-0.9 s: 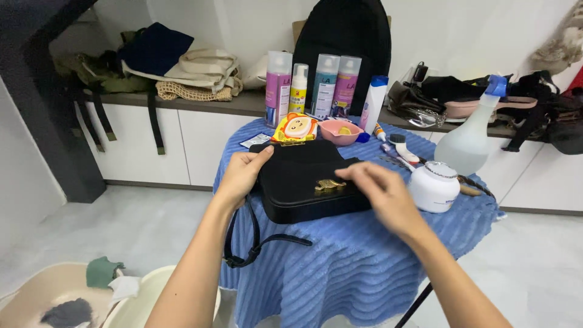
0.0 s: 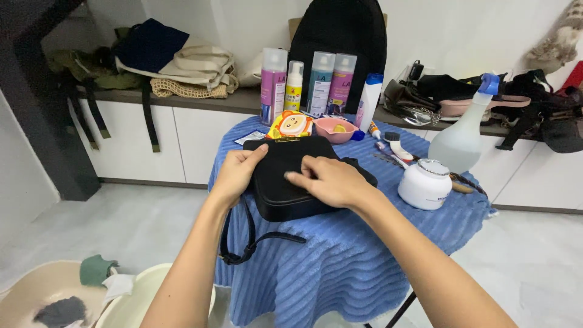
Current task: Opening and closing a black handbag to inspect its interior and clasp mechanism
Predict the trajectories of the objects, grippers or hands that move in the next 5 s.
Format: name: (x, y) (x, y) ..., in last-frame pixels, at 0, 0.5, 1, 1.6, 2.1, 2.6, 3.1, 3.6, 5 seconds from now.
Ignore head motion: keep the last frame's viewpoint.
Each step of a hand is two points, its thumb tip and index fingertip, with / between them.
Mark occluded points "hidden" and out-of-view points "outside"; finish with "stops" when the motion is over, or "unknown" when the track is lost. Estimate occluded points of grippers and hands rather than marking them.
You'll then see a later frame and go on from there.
left hand: (268, 149)/(272, 163) (266, 147)/(270, 160) (265, 149)/(269, 162) (265, 149)/(271, 162) (266, 150)/(272, 162) (263, 153)/(270, 164) (263, 151)/(268, 164) (263, 151)/(268, 163) (260, 146)/(252, 173)
right hand: (287, 177)/(307, 182) (332, 165)/(332, 162) (324, 188)/(315, 183) (320, 185)/(312, 183) (318, 188)/(308, 185) (315, 189)/(315, 191) (320, 162)/(317, 165) (340, 158)/(336, 153) (320, 223)/(323, 194)

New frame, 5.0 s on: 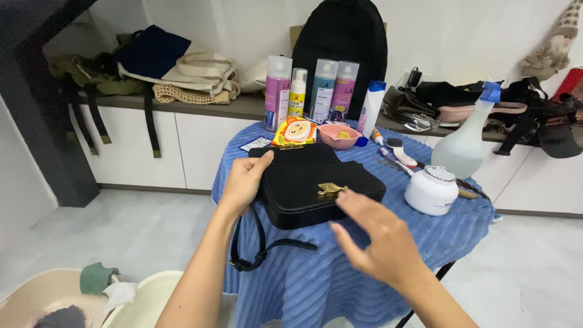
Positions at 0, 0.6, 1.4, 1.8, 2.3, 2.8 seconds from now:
black handbag with gold clasp: (315, 184) (313, 185) (316, 184) (319, 183) (323, 188) (318, 140)
left hand: (271, 152)/(264, 179) (270, 153)/(276, 172) (274, 158)/(273, 175) (276, 161)/(274, 178) (276, 155)/(260, 180) (303, 115)/(279, 141)
right hand: (334, 229)/(338, 200) (282, 231)/(314, 203) (271, 258)/(291, 193) (271, 249)/(295, 190) (306, 234)/(300, 210) (413, 193)/(421, 169)

